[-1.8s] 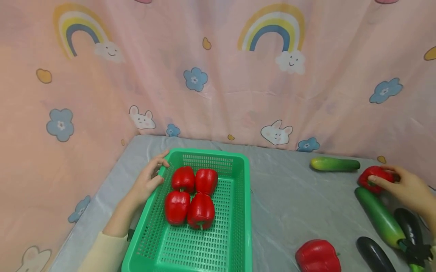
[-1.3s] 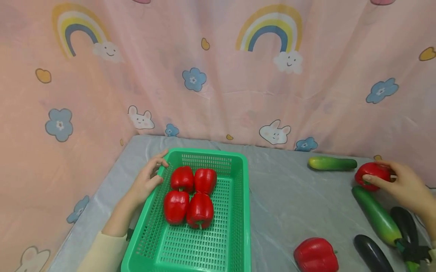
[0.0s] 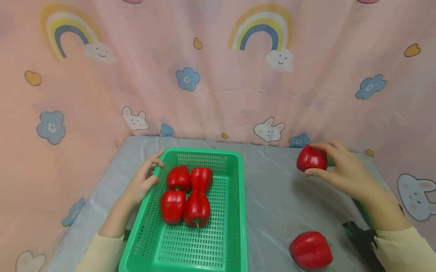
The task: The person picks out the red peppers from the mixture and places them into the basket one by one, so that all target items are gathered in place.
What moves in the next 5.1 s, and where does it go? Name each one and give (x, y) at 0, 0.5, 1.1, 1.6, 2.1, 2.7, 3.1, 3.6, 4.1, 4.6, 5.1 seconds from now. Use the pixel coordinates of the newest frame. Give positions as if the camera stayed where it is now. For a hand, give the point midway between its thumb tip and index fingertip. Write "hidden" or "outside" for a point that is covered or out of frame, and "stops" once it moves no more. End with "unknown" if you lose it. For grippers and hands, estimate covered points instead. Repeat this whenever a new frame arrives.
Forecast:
red bell pepper: (313, 160) (287, 160) (258, 167) (240, 177) (225, 187) (206, 202) (197, 210) (190, 222) (178, 236) (171, 243) (169, 248)
right hand: (313, 161) (288, 163) (257, 170) (238, 180) (224, 189) (205, 200) (195, 208) (188, 220) (176, 231) (170, 240) (169, 245)

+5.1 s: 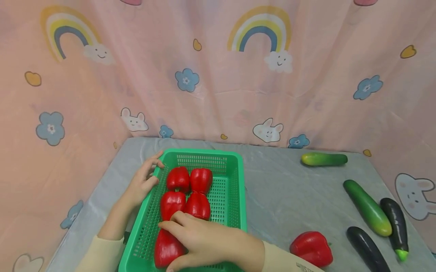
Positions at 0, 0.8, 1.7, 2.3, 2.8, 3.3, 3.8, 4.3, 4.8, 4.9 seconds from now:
right hand: (170, 246) (171, 251) (173, 247) (173, 246) (171, 240) (175, 235) (210, 213) (246, 209) (281, 208) (288, 210)

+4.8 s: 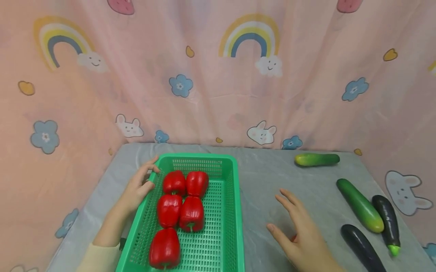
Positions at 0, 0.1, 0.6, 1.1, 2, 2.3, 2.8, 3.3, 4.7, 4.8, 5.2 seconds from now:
red bell pepper: (306, 248) (306, 248) (306, 248) (306, 248) (307, 249) (306, 249) (308, 244) (304, 240) (275, 214) (273, 213) (264, 206)
right hand: (275, 207) (282, 209) (308, 222) (312, 238) (308, 244) (307, 246) (307, 239) (301, 236) (273, 211) (271, 209) (264, 205)

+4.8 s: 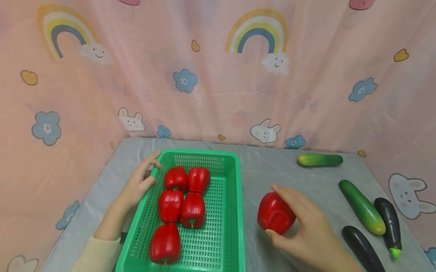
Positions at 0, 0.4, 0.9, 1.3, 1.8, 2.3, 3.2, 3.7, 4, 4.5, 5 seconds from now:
red bell pepper: (277, 213) (268, 206) (249, 203) (233, 203) (211, 213) (198, 225) (191, 246) (189, 252) stops
right hand: (274, 209) (266, 204) (246, 200) (229, 201) (207, 210) (192, 223) (185, 245) (184, 250) stops

